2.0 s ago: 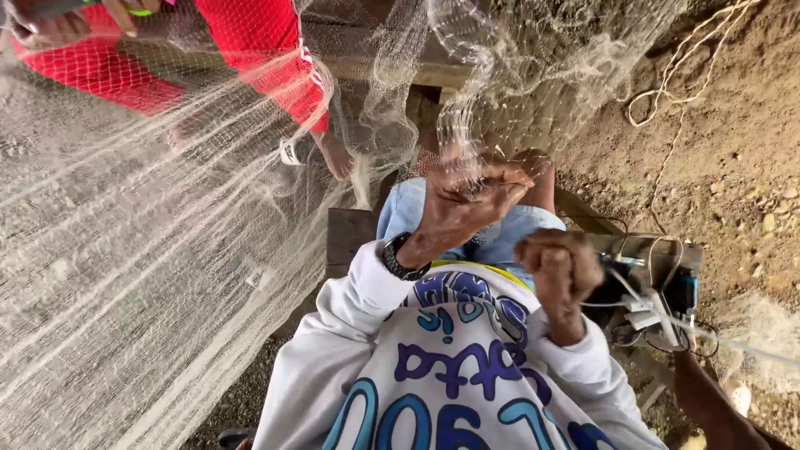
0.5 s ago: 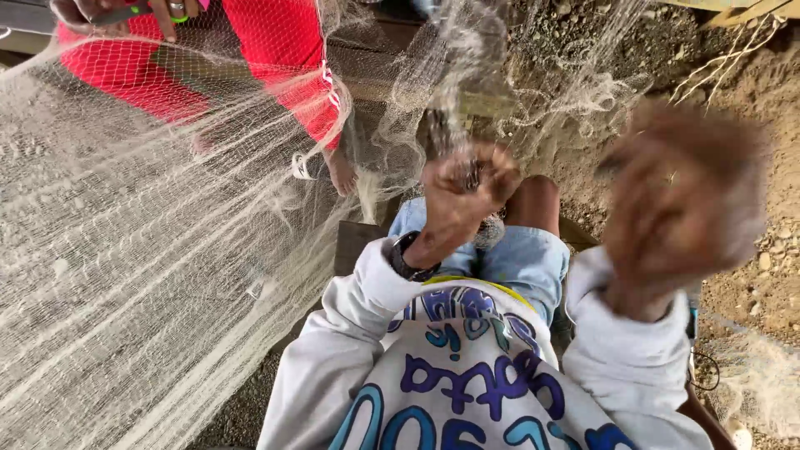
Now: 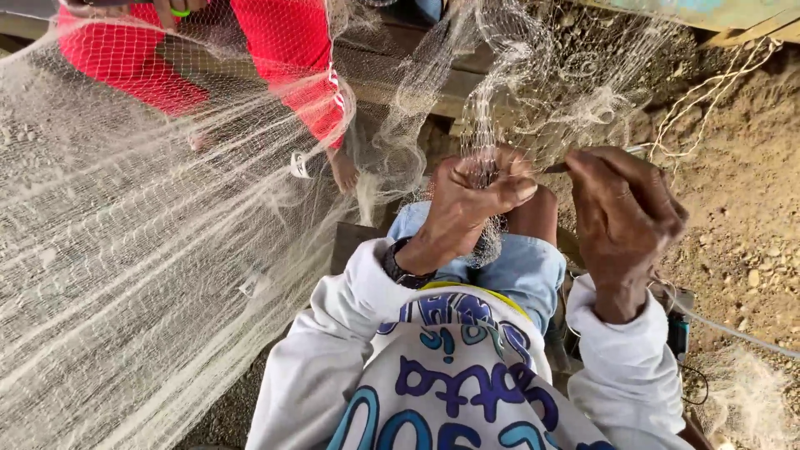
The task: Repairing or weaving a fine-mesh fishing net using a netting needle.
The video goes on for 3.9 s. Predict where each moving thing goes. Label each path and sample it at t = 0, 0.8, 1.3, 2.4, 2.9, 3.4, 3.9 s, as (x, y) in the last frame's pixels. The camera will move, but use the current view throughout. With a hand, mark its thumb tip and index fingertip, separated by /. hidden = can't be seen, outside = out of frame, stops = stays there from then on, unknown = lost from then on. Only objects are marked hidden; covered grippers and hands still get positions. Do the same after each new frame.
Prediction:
fine white mesh fishing net: (481, 131) (487, 130) (473, 128) (478, 145) (477, 139) (476, 147) (465, 147)
long thin netting needle: (569, 166) (665, 310) (697, 212) (536, 215) (541, 209) (547, 203) (553, 197)
left hand: (500, 165)/(502, 163) (487, 162)/(513, 158) (519, 177)/(532, 169) (435, 172)/(500, 153) (474, 160)/(534, 193) (545, 208)/(532, 180) (474, 209)/(486, 157)
right hand: (575, 151)/(579, 149) (708, 339)/(761, 316) (707, 218)/(727, 201) (539, 215)/(551, 203) unknown

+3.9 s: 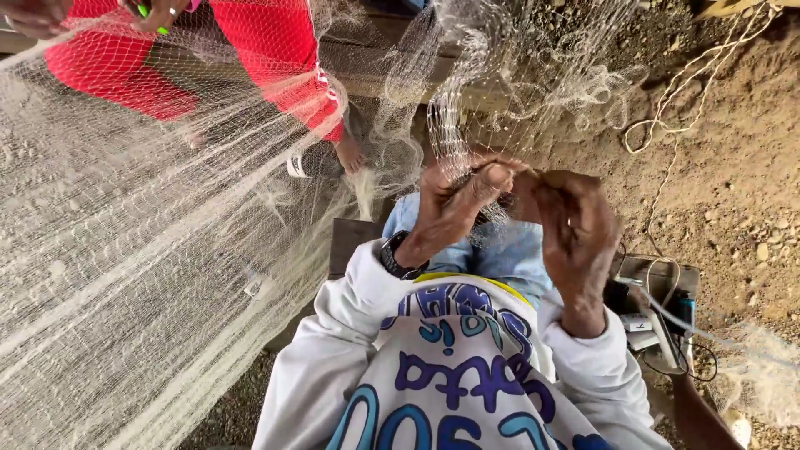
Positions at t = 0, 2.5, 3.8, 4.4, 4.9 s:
fine white mesh fishing net: (448, 131) (439, 120) (468, 137) (469, 131) (490, 128)
long thin netting needle: (540, 177) (746, 123) (460, 281) (563, 188) (575, 187)
left hand: (460, 195)/(470, 140) (498, 169)/(507, 158) (475, 186)/(524, 183) (483, 191)/(483, 180) (502, 212)/(497, 170)
right hand: (545, 190)/(546, 182) outside (465, 289)/(457, 271) (564, 199)/(570, 194) (584, 193)/(594, 187)

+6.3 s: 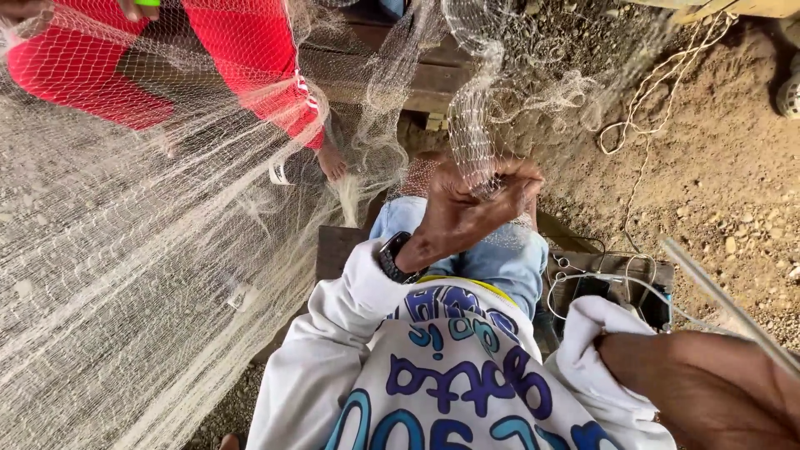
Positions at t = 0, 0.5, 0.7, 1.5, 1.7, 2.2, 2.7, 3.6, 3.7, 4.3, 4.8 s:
fine white mesh fishing net: (471, 135) (420, 100) (425, 100) (357, 53) (463, 70) (492, 100) (516, 50) (476, 75) (472, 68) (466, 76) (442, 74)
long thin netting needle: (744, 319) (646, 266) (613, 248) (505, 189) (510, 195) hidden hidden hidden hidden hidden (586, 244)
left hand: (468, 160)/(503, 149) (474, 153)/(482, 131) (464, 158)/(490, 121) (335, 92)/(339, 76) (392, 109)/(407, 85) (507, 140)/(543, 118) (555, 60)/(572, 81) (511, 107)/(522, 117) (508, 107)/(520, 111) (495, 128)/(500, 138) (486, 119)/(491, 108)
right hand: (766, 414)/(798, 412) (578, 237)/(598, 172) (535, 145)/(518, 128) (563, 85)/(496, 105) (490, 119)/(488, 118) (507, 150)/(515, 144) (534, 159)/(544, 158) (550, 171)/(557, 169) (541, 181)/(546, 173) (559, 195)/(549, 176) (602, 203)/(581, 191)

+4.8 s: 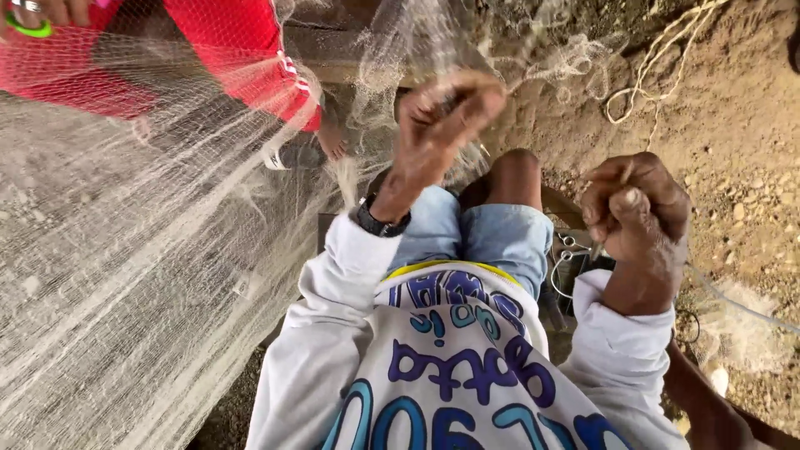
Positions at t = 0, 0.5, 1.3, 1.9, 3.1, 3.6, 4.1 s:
fine white mesh fishing net: (438, 56) (429, 68) (389, 77) (329, 52) (302, 50) (328, 47) (361, 41)
long thin netting needle: (600, 240) hidden hidden (686, 102) outside (431, 122) (727, 168)
left hand: (489, 106)/(494, 93) (482, 92)/(484, 73) (445, 123)/(449, 113) (397, 105)/(398, 84) (361, 119)/(382, 116) (366, 117)/(382, 94) (415, 106)/(414, 80)
right hand: (619, 195)/(595, 182) (546, 208)/(530, 182) (563, 177)/(561, 207) (738, 109)/(726, 92) outside (453, 163)/(407, 205) (741, 135)/(753, 117)

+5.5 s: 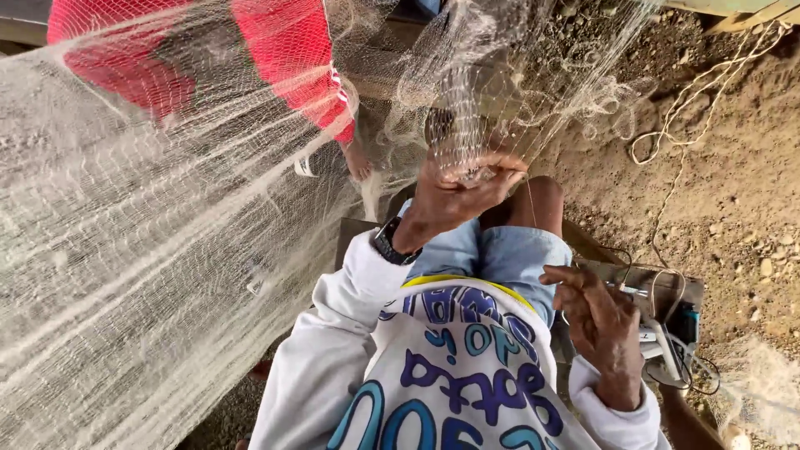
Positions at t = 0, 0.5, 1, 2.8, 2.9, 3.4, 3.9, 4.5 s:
fine white mesh fishing net: (462, 125) (463, 148) (468, 103) (483, 94) (491, 97) (495, 120) (504, 137) (505, 137)
long thin netting needle: (562, 294) hidden hidden (532, 344) (517, 316) (557, 272) (520, 263) (519, 256)
left hand: (495, 171)/(519, 171) (525, 199)/(523, 181) (480, 168)/(498, 170) (469, 119)/(545, 136) (503, 129)/(542, 146) (470, 155)/(537, 168) (478, 185)/(529, 184) (491, 178)/(545, 183)
right hand: (574, 287)/(560, 281) (468, 325)/(444, 294) (680, 146)/(664, 148) (583, 371)/(561, 346) (565, 334)/(560, 332) (561, 275)/(541, 255) (516, 270)/(510, 249) (518, 266)/(511, 246)

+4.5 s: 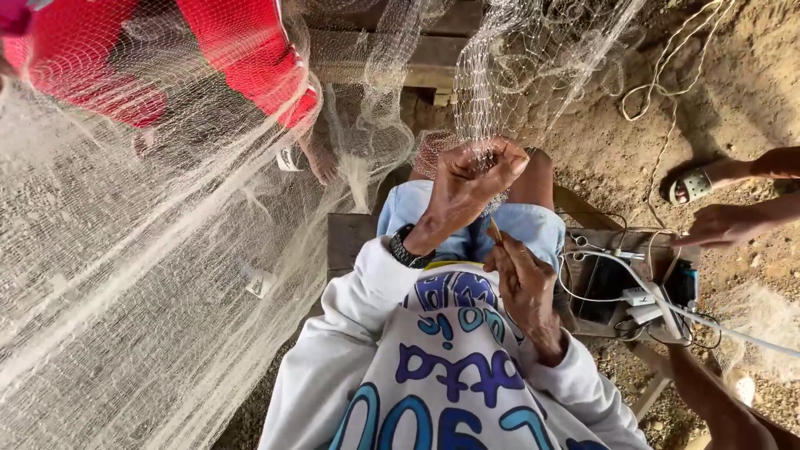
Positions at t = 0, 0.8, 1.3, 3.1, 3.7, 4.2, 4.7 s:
fine white mesh fishing net: (478, 110) (460, 96) (462, 100) (468, 95) (474, 95) (459, 80) (455, 95)
long thin netting needle: (499, 240) (553, 238) (577, 252) (572, 142) (521, 178) (514, 315) (517, 227)
left hand: (468, 155)/(524, 155) (466, 137)/(526, 143) (456, 133)/(521, 148) (494, 156)/(499, 135) (456, 139)/(510, 137) (487, 124)/(518, 116) (502, 158)/(509, 128)
right hand: (499, 250)/(490, 231) (552, 252)/(544, 229) (576, 265)/(572, 245) (598, 115)/(598, 119) (534, 158)/(546, 142) (585, 297)/(573, 303) (518, 232)/(516, 227)

